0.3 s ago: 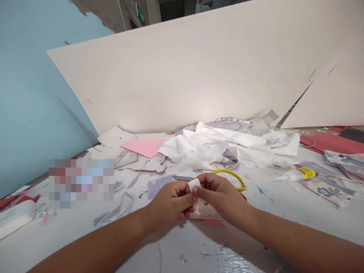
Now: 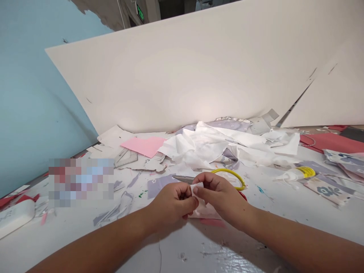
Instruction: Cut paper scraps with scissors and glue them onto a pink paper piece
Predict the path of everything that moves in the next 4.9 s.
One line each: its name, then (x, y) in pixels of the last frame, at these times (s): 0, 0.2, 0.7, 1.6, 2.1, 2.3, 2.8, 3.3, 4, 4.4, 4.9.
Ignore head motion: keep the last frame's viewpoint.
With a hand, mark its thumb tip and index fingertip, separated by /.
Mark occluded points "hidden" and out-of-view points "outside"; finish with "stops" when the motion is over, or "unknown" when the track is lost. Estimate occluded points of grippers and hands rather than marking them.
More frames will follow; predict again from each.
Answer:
small white paper piece: (196, 190) (197, 193) (197, 195) (194, 190) (194, 191) (194, 197) (192, 187) stops
left hand: (196, 202)/(189, 206) (195, 203)/(189, 205) (198, 196)/(189, 206) (191, 192)/(188, 200) (192, 195)/(185, 200) (190, 200)/(185, 202) (191, 194)/(188, 194) (187, 188)/(186, 189) (186, 187)/(186, 188) (183, 188)/(184, 188) (189, 186)/(184, 190)
right hand: (194, 187)/(196, 189) (193, 186)/(197, 192) (194, 181)/(196, 186) (195, 185)/(197, 186) (195, 186)/(196, 187) (195, 185)/(195, 189) (198, 180)/(199, 186) (200, 183)/(200, 182) (203, 186)/(202, 186) (203, 188)/(201, 189) (197, 187)/(198, 188)

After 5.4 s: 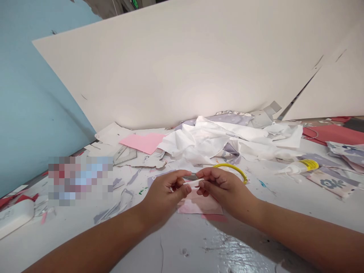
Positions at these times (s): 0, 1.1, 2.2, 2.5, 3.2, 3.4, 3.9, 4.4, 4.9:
small white paper piece: (194, 183) (193, 182) (182, 176) (179, 174) (174, 170) (173, 174) (176, 177) stops
red and yellow handled scissors: (213, 173) (213, 173) (209, 179) (215, 164) (209, 177) (207, 180) (206, 181) stops
left hand: (191, 186)/(191, 178) (194, 184)/(189, 189) (182, 174)/(180, 181) (180, 172)/(178, 180) (174, 169)/(174, 175) (175, 172)/(175, 173) (177, 175)/(177, 177) (177, 177)/(177, 181) (178, 179)/(178, 182)
right hand: (202, 182)/(197, 179) (196, 185)/(195, 183) (227, 187)/(224, 185) (225, 174)/(228, 166) (212, 210)/(212, 182) (211, 212)/(211, 184) (209, 205)/(217, 190) (212, 202)/(218, 192) (212, 199)/(217, 192)

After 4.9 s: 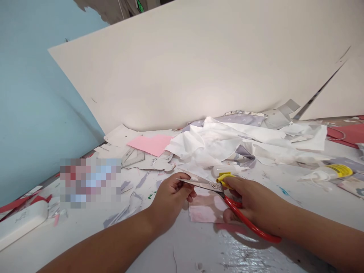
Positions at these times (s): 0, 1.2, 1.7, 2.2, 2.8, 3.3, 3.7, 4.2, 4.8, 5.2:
small white paper piece: (188, 183) (188, 181) (191, 182) (209, 192) (212, 190) (211, 196) stops
red and yellow handled scissors: (221, 190) (223, 191) (227, 182) (230, 168) (234, 164) (233, 165) (231, 169) (229, 171) (235, 173) (229, 174)
left hand: (189, 184)/(190, 188) (192, 181)/(190, 187) (191, 179)/(189, 187) (209, 191)/(204, 200) (208, 195)/(207, 195) (211, 204)/(211, 199) (212, 201)/(213, 203) (210, 196)/(212, 201) (212, 193)/(212, 199) (215, 198)/(208, 203)
right hand: (229, 208)/(235, 201) (224, 205)/(241, 203) (223, 193)/(242, 196) (212, 191)/(214, 192) (219, 184)/(226, 188) (217, 185)/(223, 188) (217, 188)/(225, 194) (214, 193)/(220, 198) (215, 193)/(220, 195) (215, 198)/(220, 197)

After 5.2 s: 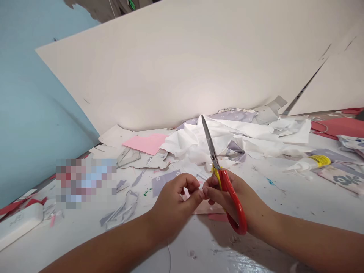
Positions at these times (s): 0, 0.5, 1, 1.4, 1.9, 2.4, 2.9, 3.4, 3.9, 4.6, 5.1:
small white paper piece: (202, 190) (200, 197) (202, 189) (187, 180) (179, 175) (179, 177) (180, 177) stops
red and yellow handled scissors: (217, 168) (221, 168) (220, 168) (219, 167) (213, 181) (211, 182) stops
left hand: (204, 190)/(198, 195) (204, 190)/(200, 191) (200, 186)/(201, 194) (188, 176)/(187, 182) (176, 169)/(177, 174) (177, 174)/(179, 174) (180, 177)/(183, 179) (179, 180)/(183, 182) (182, 177)/(185, 182) stops
right hand: (204, 190)/(209, 189) (205, 184)/(211, 189) (206, 179)/(211, 185) (212, 180)/(218, 178) (214, 207)/(219, 184) (216, 207)/(221, 189) (214, 204)/(220, 189) (213, 205)/(221, 191) (212, 201)/(222, 190) (214, 201)/(222, 192) (213, 197)/(222, 191)

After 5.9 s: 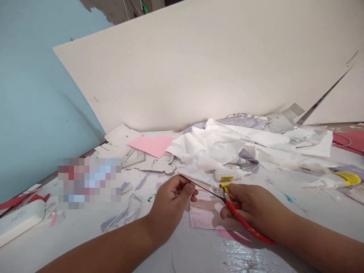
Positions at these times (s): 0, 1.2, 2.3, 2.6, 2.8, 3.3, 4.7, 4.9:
small white paper piece: (191, 181) (210, 200) (209, 196) (208, 197) (211, 201) (213, 203) (211, 206) (208, 202)
left hand: (191, 183)/(194, 189) (207, 200)/(206, 200) (207, 197)/(201, 204) (202, 192)/(202, 201) (200, 191)/(200, 200) (194, 196)/(204, 195) (207, 209)/(206, 211) (208, 204)/(203, 208)
right hand: (223, 208)/(240, 208) (215, 205)/(213, 208) (212, 192)/(214, 198) (215, 201)/(212, 196) (222, 206)/(211, 195) (215, 201)/(213, 199) (215, 198)/(210, 200) (213, 201)/(210, 206)

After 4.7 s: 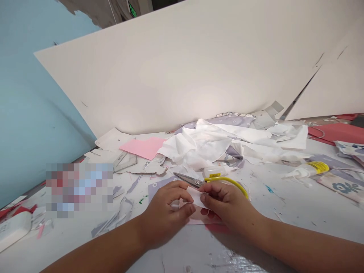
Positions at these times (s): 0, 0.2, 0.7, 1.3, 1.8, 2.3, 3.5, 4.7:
small white paper piece: (196, 202) (194, 198) (194, 201) (194, 197) (194, 195) (194, 194) (193, 193) (191, 191)
left hand: (193, 205)/(192, 208) (193, 200)/(189, 204) (190, 196)/(182, 194) (190, 190)/(179, 189) (190, 190)/(179, 189) (190, 193)/(179, 187) (189, 188)/(179, 188) (190, 187)/(183, 189)
right hand: (200, 194)/(196, 196) (198, 197)/(196, 202) (197, 200)/(193, 190) (199, 193)/(202, 201) (198, 192)/(201, 199) (198, 195)/(199, 193) (197, 189)/(202, 197) (196, 193)/(197, 199)

